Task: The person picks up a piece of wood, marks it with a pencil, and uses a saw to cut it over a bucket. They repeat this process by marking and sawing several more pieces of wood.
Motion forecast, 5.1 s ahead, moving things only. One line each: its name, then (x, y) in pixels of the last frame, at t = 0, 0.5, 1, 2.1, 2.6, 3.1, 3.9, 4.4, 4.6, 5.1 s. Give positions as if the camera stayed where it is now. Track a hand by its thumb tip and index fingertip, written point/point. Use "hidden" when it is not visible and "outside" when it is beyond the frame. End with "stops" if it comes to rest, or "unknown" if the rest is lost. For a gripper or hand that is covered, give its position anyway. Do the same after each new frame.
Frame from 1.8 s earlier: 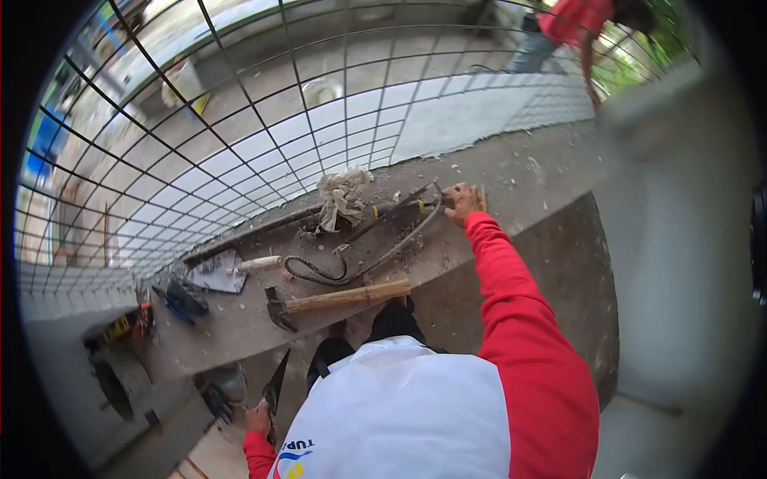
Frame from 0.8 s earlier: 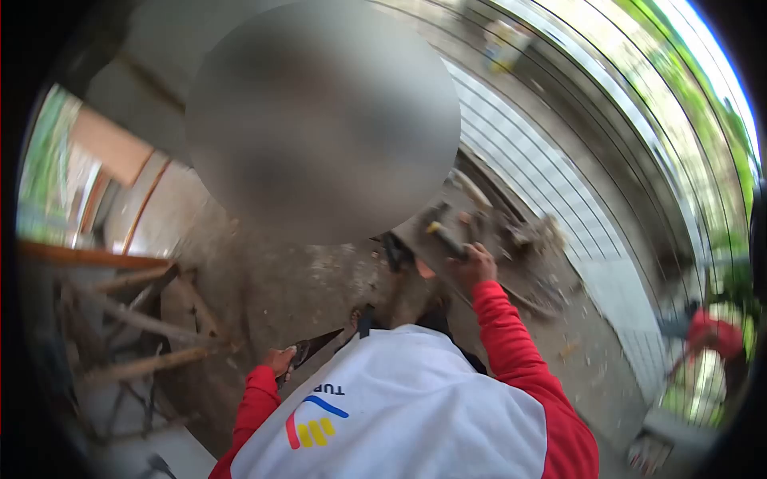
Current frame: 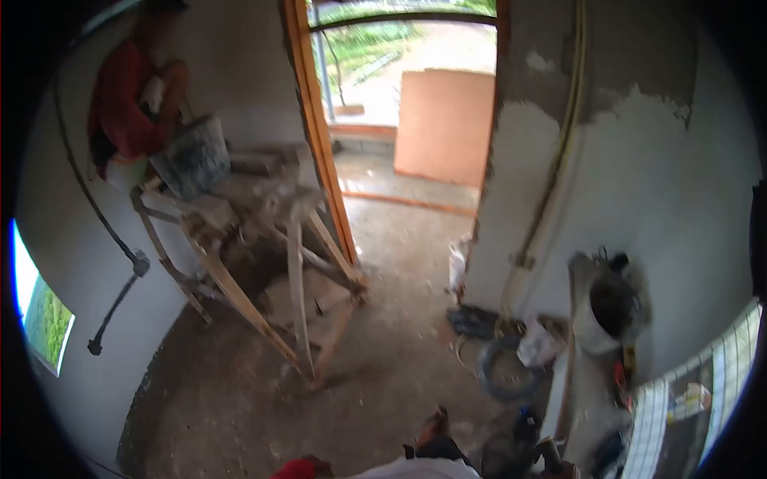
hand saw with dark handle: (346, 426) (351, 364) (357, 307) hidden (433, 149) hidden hidden hidden hidden (466, 152)
hammer and chisel bunch: (550, 455) (450, 325) (425, 257) (466, 207) (486, 197) (519, 100) (599, 122) (598, 118) (593, 116) hidden
left hand: (332, 465)/(322, 466) (362, 375)/(345, 385) (348, 305)/(333, 320) (398, 176)/(387, 179) (428, 144)/(420, 143) (485, 150)/(476, 149) (503, 153)/(494, 151) (502, 154)/(493, 152) (499, 153)/(490, 152) (465, 150)/(457, 148)
right hand: (542, 469)/(553, 463) (453, 333)/(459, 331) (430, 261)/(436, 263) (463, 209)/(468, 215) (479, 195)/(482, 203) (518, 104)/(524, 101) (590, 123)/(594, 127) (593, 119)/(597, 120) (590, 113)/(596, 113) (594, 92)/(604, 90)

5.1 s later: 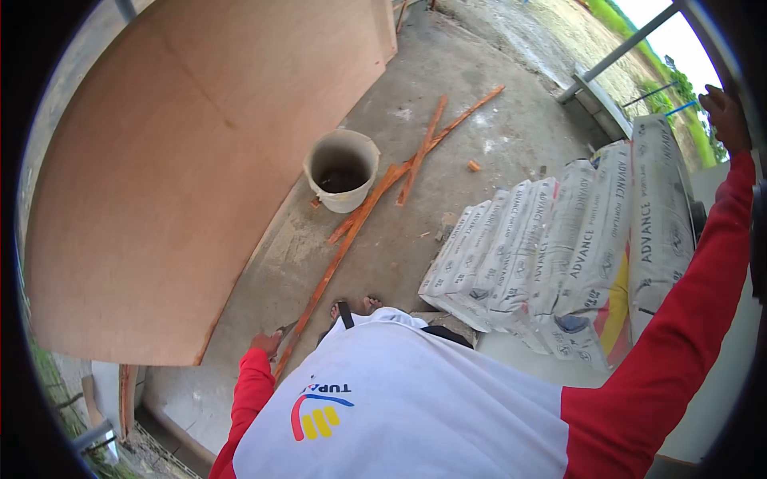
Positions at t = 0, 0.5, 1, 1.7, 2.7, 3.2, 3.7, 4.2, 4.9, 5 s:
hand saw with dark handle: (285, 331) (280, 326) (309, 165) (317, 158) (292, 148) (381, 168) (358, 172) (369, 152) stops
long wooden strip: (326, 279) (326, 279) (326, 279) (313, 291) (320, 188) (329, 165) stops
shorter rough wooden batten: (422, 151) (422, 151) (422, 151) (422, 151) (422, 151) (422, 151) (420, 153) (438, 116) (342, 106) (338, 112)
left hand: (280, 334)/(273, 353) (283, 350)/(278, 363) (307, 202)/(295, 190) (316, 187)/(311, 173) (300, 176)/(293, 171) (363, 191)/(351, 181) (357, 198)/(344, 189) (412, 125)/(406, 130) (371, 112)/(367, 113) (358, 133)/(347, 124)
right hand: (698, 95)/(703, 84) (413, 181)/(413, 170) (391, 232)/(393, 233) (369, 209)/(369, 215) (330, 165)/(328, 170) (406, 201)/(416, 203) (395, 194)/(403, 196) (428, 154)/(432, 156) (393, 152)/(401, 142) (390, 149)/(395, 140)

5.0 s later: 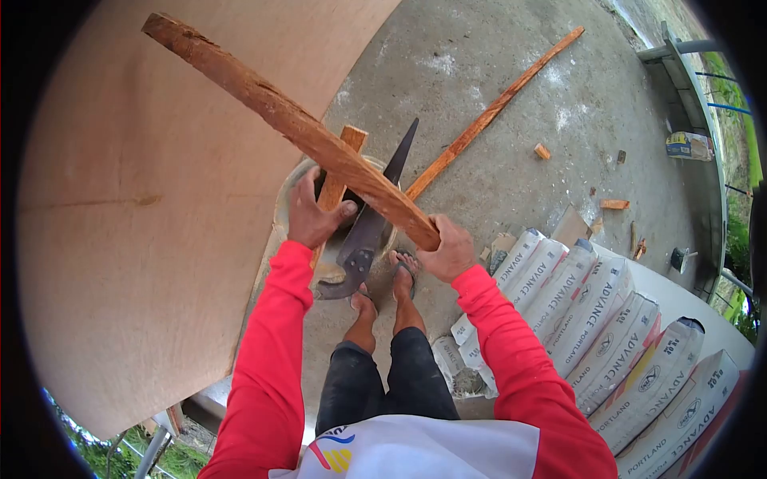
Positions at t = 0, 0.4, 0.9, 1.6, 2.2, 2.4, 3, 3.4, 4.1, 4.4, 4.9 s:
long wooden strip: (319, 239) (356, 233) (352, 239) stops
shorter rough wooden batten: (309, 134) (362, 147) (380, 165) (389, 155) (385, 154) (384, 155) (374, 149) (378, 150) (387, 153) (389, 152) (383, 153)
left hand: (350, 205)/(326, 174) (371, 232)/(355, 206) (347, 157)/(348, 151) (362, 144)/(361, 140) (362, 144)/(362, 139) (358, 142)/(359, 139) (334, 134)/(354, 137) (336, 135)/(356, 135) (338, 137)/(359, 138) (337, 137)/(359, 139) (338, 148)/(344, 152)
right hand: (420, 248)/(431, 220) (454, 247)/(460, 223) (466, 218)/(466, 197) (427, 192)/(426, 148) (405, 175)/(400, 148) stops

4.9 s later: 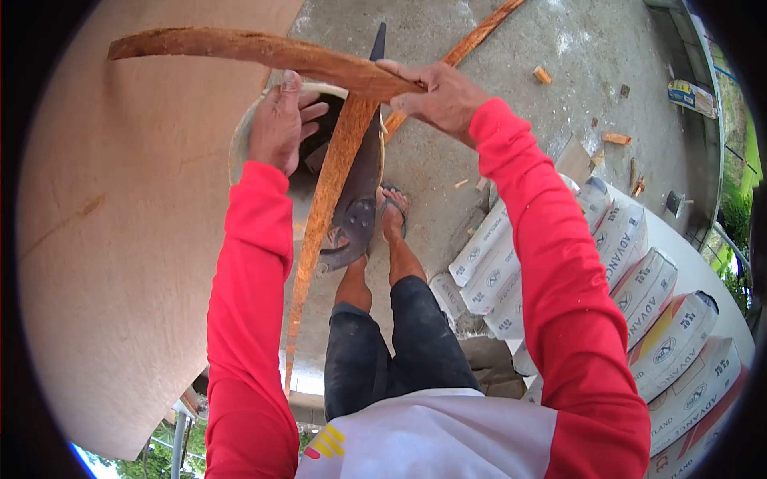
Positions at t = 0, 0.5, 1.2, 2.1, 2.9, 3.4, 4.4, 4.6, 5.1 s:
shorter rough wooden batten: (356, 74) (416, 113) (375, 86) (367, 78) (361, 76) stops
yellow pencil: hidden hidden (348, 123) (354, 106) (332, 101) (336, 87) (320, 127) (390, 181) (386, 116)
left hand: (290, 77)/(300, 81) (160, 477)/(161, 477) (335, 131)/(330, 128) (339, 108)/(332, 104) (313, 107)/(308, 106) (330, 98)/(336, 89) (305, 136)/(313, 124) (377, 195)/(385, 185) (388, 130)/(394, 120)
right hand: (394, 105)/(379, 70) (400, 113)/(383, 75) (406, 110)/(400, 74) (397, 101)/(386, 70) (396, 104)/(388, 68) (393, 102)/(378, 67) stops

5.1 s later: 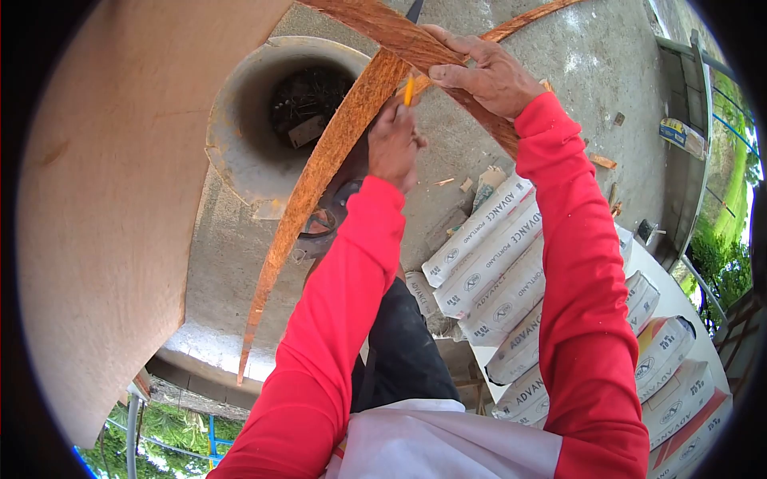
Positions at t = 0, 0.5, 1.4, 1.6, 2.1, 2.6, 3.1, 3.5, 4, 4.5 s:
hand saw with dark handle: (357, 165) (357, 165) (357, 165) (357, 165) (373, 160) (382, 167) (325, 238) (236, 241) (138, 245) (138, 242)
long wooden strip: (301, 204) (301, 204) (301, 204) (301, 204) (301, 204) (301, 204) (301, 204) (260, 241) (177, 249) (223, 237)
shorter rough wooden batten: (401, 37) (400, 36) (456, 151) (483, 149) (525, 192) (532, 148) (518, 114) (458, 101) (440, 77) (318, 111)
yellow pencil: (409, 91) (371, 136) hidden hidden hidden hidden hidden hidden hidden hidden
left hand: (410, 106)/(416, 97) (384, 157)/(385, 147) unknown
right hand: (432, 75)/(422, 29) (433, 74)/(421, 28) (462, 262)/(418, 195) (481, 275)/(445, 216) (499, 317)/(488, 263) (488, 295)/(493, 263) (478, 269)/(486, 240) (452, 270)/(457, 239) (459, 249)/(468, 214) (372, 212)/(371, 173)

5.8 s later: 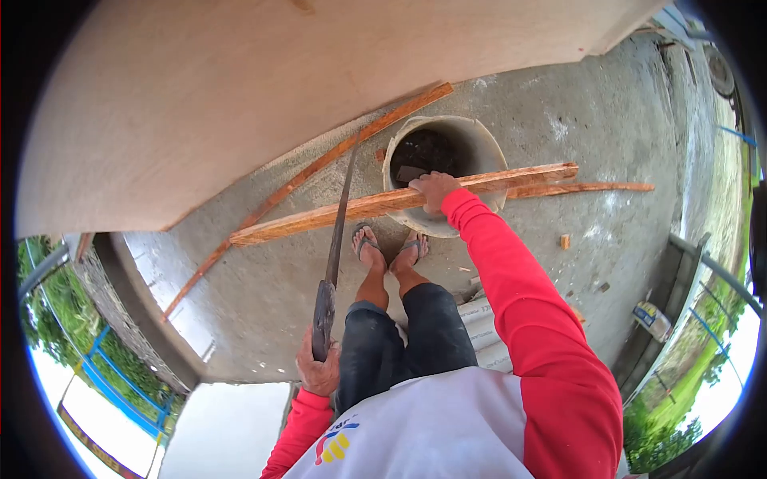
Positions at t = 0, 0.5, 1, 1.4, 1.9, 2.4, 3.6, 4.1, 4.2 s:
hand saw with dark handle: (337, 245) (360, 253) (393, 223) (400, 230) (403, 223) (402, 213) (412, 233) (406, 222) (393, 193)
shorter rough wooden batten: (405, 198) (398, 162) (391, 171) (384, 172) stops
left hand: (335, 345)/(318, 321) (400, 342)/(376, 329) (433, 292)/(408, 283) (431, 280)/(409, 270) (432, 277)/(410, 268) (433, 273)/(414, 268) (437, 287)/(419, 279) (433, 273)/(416, 264) (419, 241)/(402, 233)
right hand: (430, 204)/(413, 185) (415, 177)/(416, 158) (399, 170)/(401, 159) (389, 169)/(401, 161) stops

